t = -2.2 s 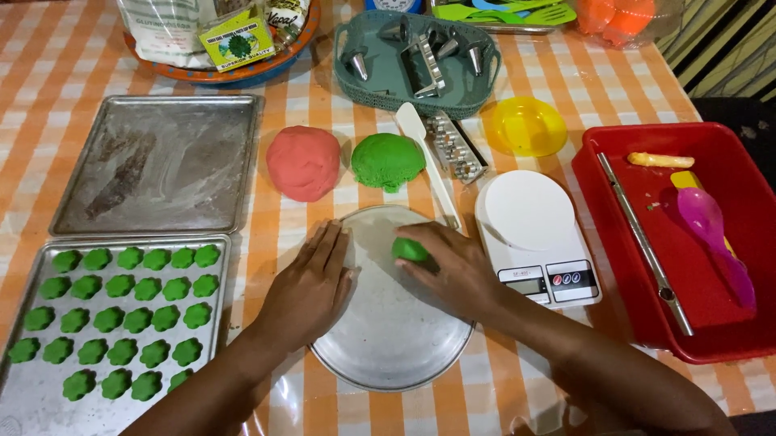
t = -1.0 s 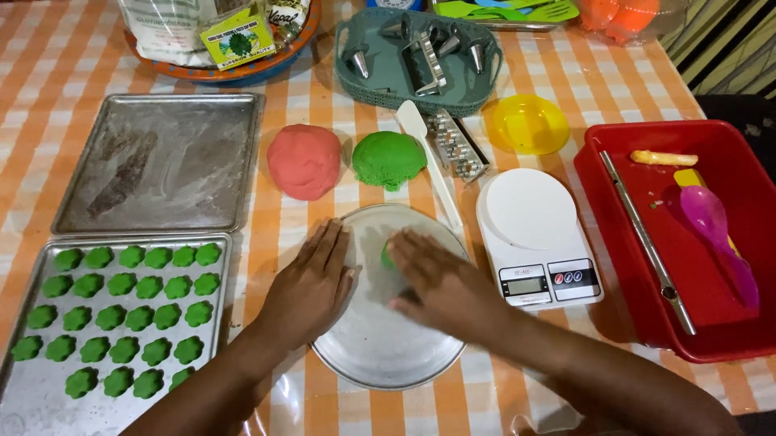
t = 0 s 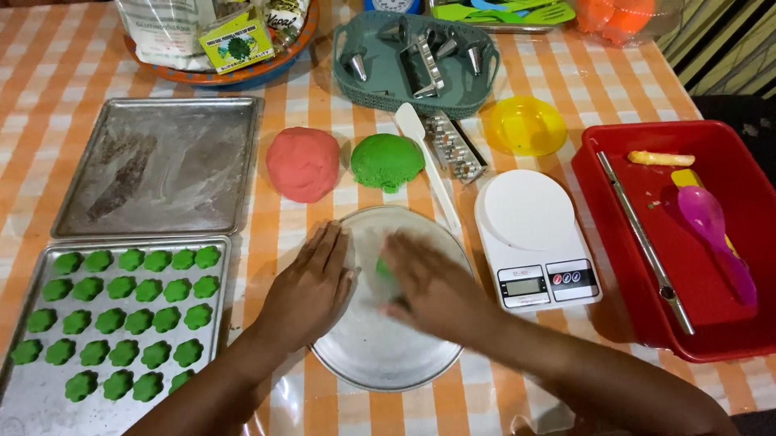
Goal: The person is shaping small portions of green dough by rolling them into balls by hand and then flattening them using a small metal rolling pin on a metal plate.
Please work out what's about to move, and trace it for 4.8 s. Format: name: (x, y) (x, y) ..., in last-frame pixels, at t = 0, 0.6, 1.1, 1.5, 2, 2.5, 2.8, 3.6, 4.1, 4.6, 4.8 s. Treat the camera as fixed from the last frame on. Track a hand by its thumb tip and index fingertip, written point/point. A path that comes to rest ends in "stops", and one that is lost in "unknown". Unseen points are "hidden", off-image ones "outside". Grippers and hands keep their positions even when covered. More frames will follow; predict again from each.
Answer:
small green dough piece: (387, 266) (402, 251) (391, 263) (385, 267) (377, 273) (369, 279) (381, 271) (381, 267) (390, 260) stops
right hand: (382, 311)/(385, 249) (393, 276)/(407, 216) (386, 305)/(392, 239) (356, 396)/(353, 307) (366, 367)/(363, 284) (369, 352)/(369, 277) (378, 320)/(382, 253) (374, 326)/(382, 250) (383, 298)/(391, 233) (384, 300)/(384, 235) (365, 363)/(351, 293)

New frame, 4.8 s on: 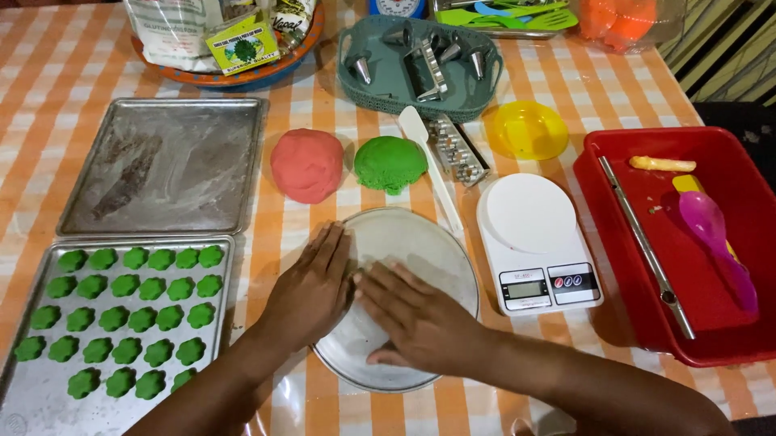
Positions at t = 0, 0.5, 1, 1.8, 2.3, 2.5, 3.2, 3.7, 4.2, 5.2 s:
small green dough piece: (392, 260) (394, 257) (397, 254) (404, 250) (406, 252) (400, 257) (394, 273) (376, 269) (376, 270) (391, 271)
right hand: (366, 366)/(352, 295) (372, 340)/(367, 271) (389, 264)/(389, 228) (395, 263)/(393, 221) (393, 266)/(393, 222) (391, 274)/(380, 229) (398, 297)/(379, 246) (384, 319)/(369, 277) (387, 326)/(377, 273) (400, 290)/(387, 246)

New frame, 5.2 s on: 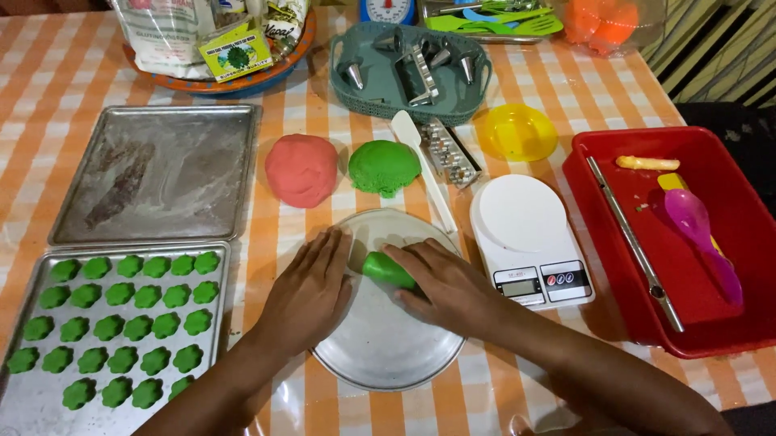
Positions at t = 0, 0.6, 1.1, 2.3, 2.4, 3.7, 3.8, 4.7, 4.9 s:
metal rolling pin: (634, 243) (634, 243) (634, 243) (691, 190) (673, 177) (394, 266) (393, 265) (395, 278) (394, 280)
left hand: (350, 279)/(353, 235) (351, 276)/(351, 238) (350, 275)/(351, 237) (336, 255)/(350, 233) (334, 255)/(350, 234) (357, 280)/(335, 267) (357, 277)/(338, 265) (360, 294)/(350, 276) (354, 295)/(351, 278)
right hand: (396, 290)/(383, 247) (399, 316)/(368, 248) (392, 316)/(370, 245) (703, 248)/(715, 228) (703, 242)/(705, 223) (421, 277)/(423, 256) (420, 270)/(425, 255) (420, 291)/(425, 266) (428, 286)/(431, 274)

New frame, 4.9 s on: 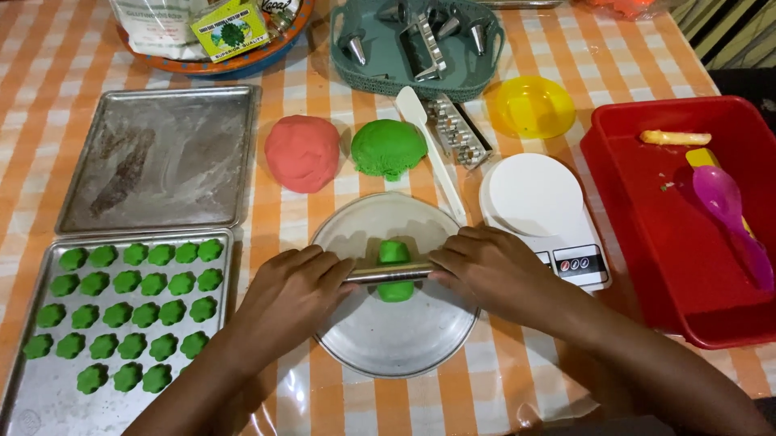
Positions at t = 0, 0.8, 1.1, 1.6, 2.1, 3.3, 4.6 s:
metal rolling pin: (395, 272) (397, 288) (397, 276) (395, 253) (397, 245) (402, 303) (395, 253)
left hand: (355, 286)/(352, 269) (387, 338)/(363, 261) (386, 310)/(355, 238) (380, 263)/(343, 192) (378, 239)/(339, 169) (395, 384)/(361, 291) (381, 263)/(348, 193)
right hand: (432, 277)/(436, 264) (424, 335)/(431, 250) (416, 299)/(427, 222) (411, 252)/(410, 180) (410, 231)/(410, 173) (430, 367)/(432, 273) (412, 254)/(411, 186)

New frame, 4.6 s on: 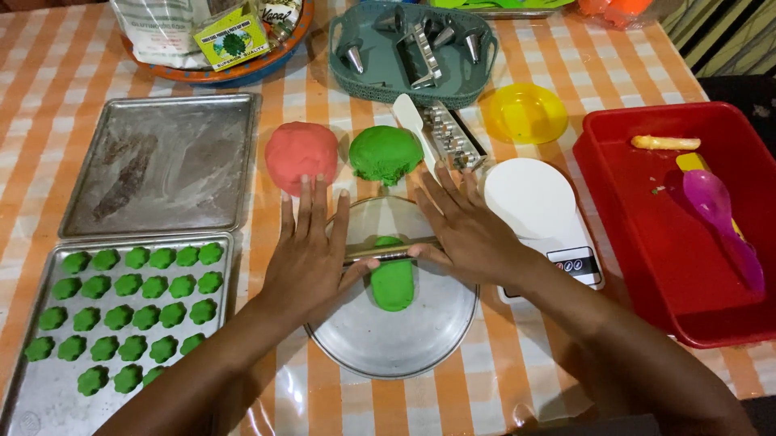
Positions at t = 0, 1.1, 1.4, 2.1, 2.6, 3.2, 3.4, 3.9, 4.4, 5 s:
metal rolling pin: (393, 252) (395, 267) (396, 278) (396, 287) (394, 257) (392, 232) (392, 235) (393, 258) (396, 283) (398, 298)
left hand: (379, 263)/(347, 195) (380, 309)/(360, 240) (381, 335)/(360, 258) (385, 356)/(361, 271) (378, 281)/(352, 220) (374, 221)/(342, 160) (376, 228)/(344, 169) (385, 291)/(354, 222) (388, 359)/(356, 269) (390, 377)/(347, 291)
right hand: (409, 253)/(409, 188) (411, 292)/(415, 226) (422, 318)/(421, 242) (419, 339)/(428, 254) (405, 267)/(415, 205) (398, 216)/(408, 173) (401, 225)/(406, 184) (410, 283)/(415, 222) (420, 354)/(429, 259) (424, 377)/(441, 278)

